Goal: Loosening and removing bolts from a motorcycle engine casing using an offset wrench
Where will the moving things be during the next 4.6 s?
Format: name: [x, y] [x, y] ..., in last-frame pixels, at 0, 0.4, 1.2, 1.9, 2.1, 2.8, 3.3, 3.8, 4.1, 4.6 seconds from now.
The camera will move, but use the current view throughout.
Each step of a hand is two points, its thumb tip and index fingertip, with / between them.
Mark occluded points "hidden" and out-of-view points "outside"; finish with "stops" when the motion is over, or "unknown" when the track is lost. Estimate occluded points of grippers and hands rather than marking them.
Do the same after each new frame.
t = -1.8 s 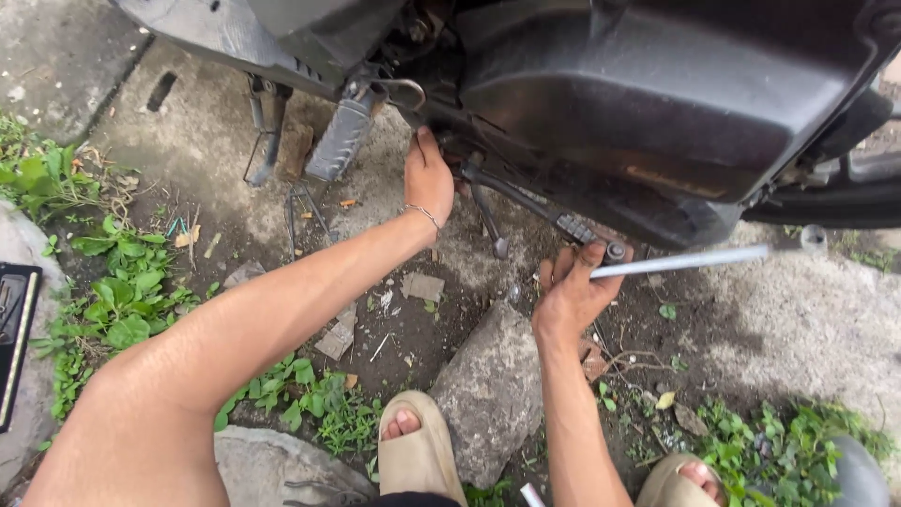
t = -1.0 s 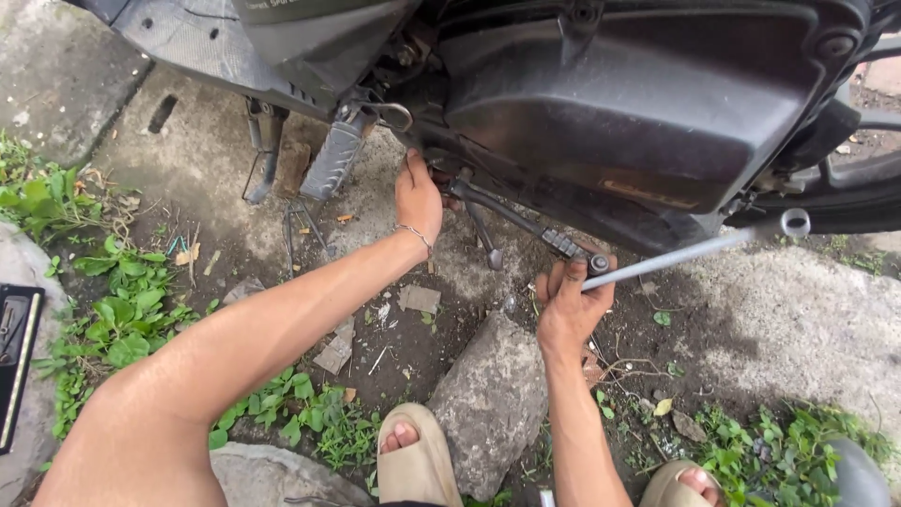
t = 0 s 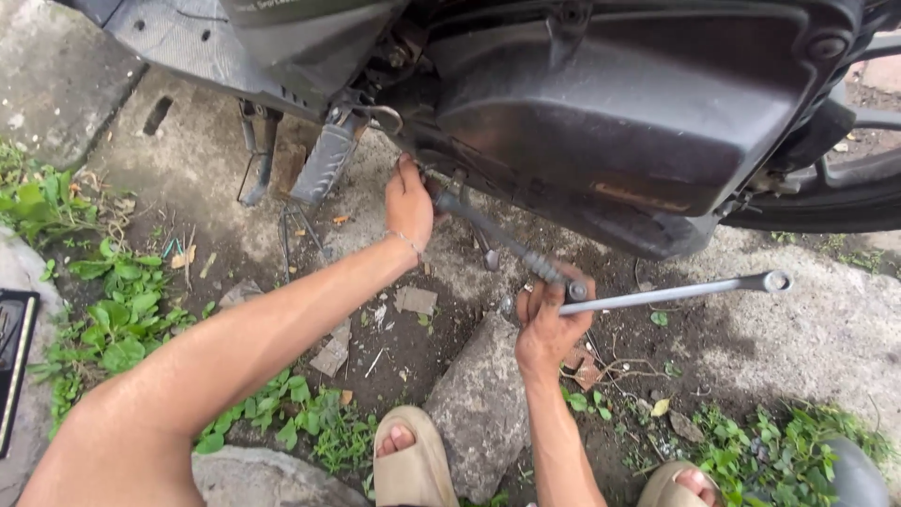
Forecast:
silver offset ring wrench: [662, 296] [574, 317] [462, 301] [476, 261] [497, 219] [437, 289] [405, 318] [466, 323] [455, 323] [432, 318]
black kick-start lever: [504, 239] [441, 299] hidden hidden hidden hidden hidden hidden hidden hidden
left hand: [403, 160]/[423, 166] [396, 255]/[404, 281] [307, 229]/[303, 219] [397, 263]/[398, 254] [397, 275]/[396, 265] [401, 275]/[395, 269] [402, 288]/[397, 290] [417, 294]/[415, 295] [420, 300]/[420, 292] [402, 321]/[403, 316]
right hand: [563, 280]/[557, 272] [481, 316]/[472, 307] [453, 235]/[440, 213] [447, 215]/[455, 200] [456, 182]/[438, 186] [444, 233]/[456, 184] [440, 254]/[442, 204] [454, 249]/[464, 205] [436, 250]/[446, 206] [433, 245]/[440, 204]

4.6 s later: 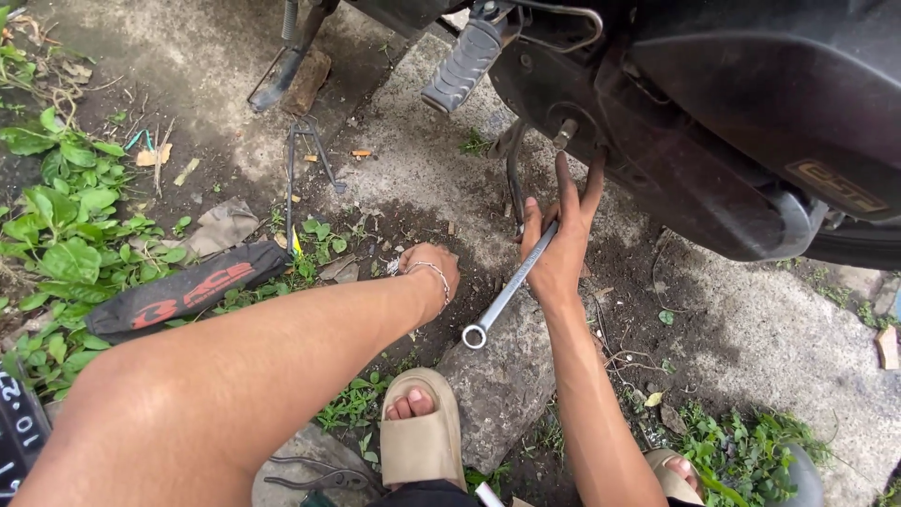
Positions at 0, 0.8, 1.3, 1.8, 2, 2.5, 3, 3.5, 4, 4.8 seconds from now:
silver offset ring wrench: [517, 280] [536, 287] [553, 288] [548, 275] [544, 283] [551, 286] [558, 279] [562, 278] [545, 235] [563, 181]
left hand: [437, 279]/[432, 273] [434, 277]/[430, 277] [438, 278]/[432, 277] [437, 280]/[432, 280] [435, 281]/[430, 282] [433, 280]/[430, 283] [435, 276]/[434, 278] [437, 273]/[435, 276] [419, 272]/[417, 272] [423, 277]/[422, 271]
right hand: [534, 200]/[560, 154] [517, 208]/[521, 165] [515, 209]/[504, 180] [540, 196]/[545, 166] [539, 194]/[547, 161] [521, 201]/[521, 169] [520, 202]/[515, 177] [518, 203]/[515, 178] [551, 134]/[556, 92] [533, 78]/[539, 25]

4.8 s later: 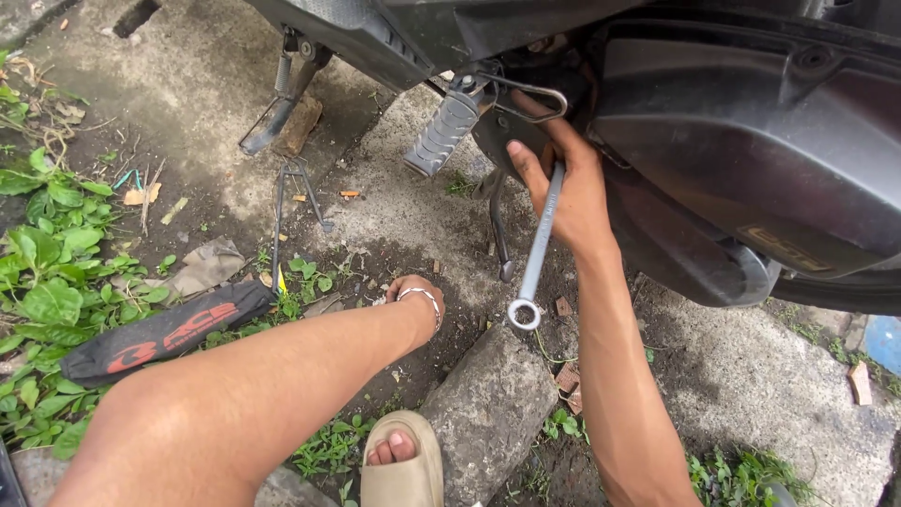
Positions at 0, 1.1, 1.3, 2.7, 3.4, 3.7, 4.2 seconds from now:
silver offset ring wrench: [541, 237] [622, 234] [621, 218] [642, 224] [517, 353] [471, 353] [446, 406]
black kick-start lever: hidden [405, 338] [406, 336] [400, 328] [406, 311] [403, 313] [343, 312]
left hand: [410, 317]/[409, 311] [407, 304]/[400, 305] [405, 302]/[398, 304] [409, 299]/[402, 296] [423, 270]/[415, 245] [419, 249]/[391, 251] [244, 246]/[248, 263]
right hand: [511, 144]/[516, 98] [531, 130]/[530, 105] [535, 120]/[535, 96] [541, 129]/[538, 110] [467, 279]/[450, 263] [417, 341]/[405, 311] [398, 361]/[393, 361]

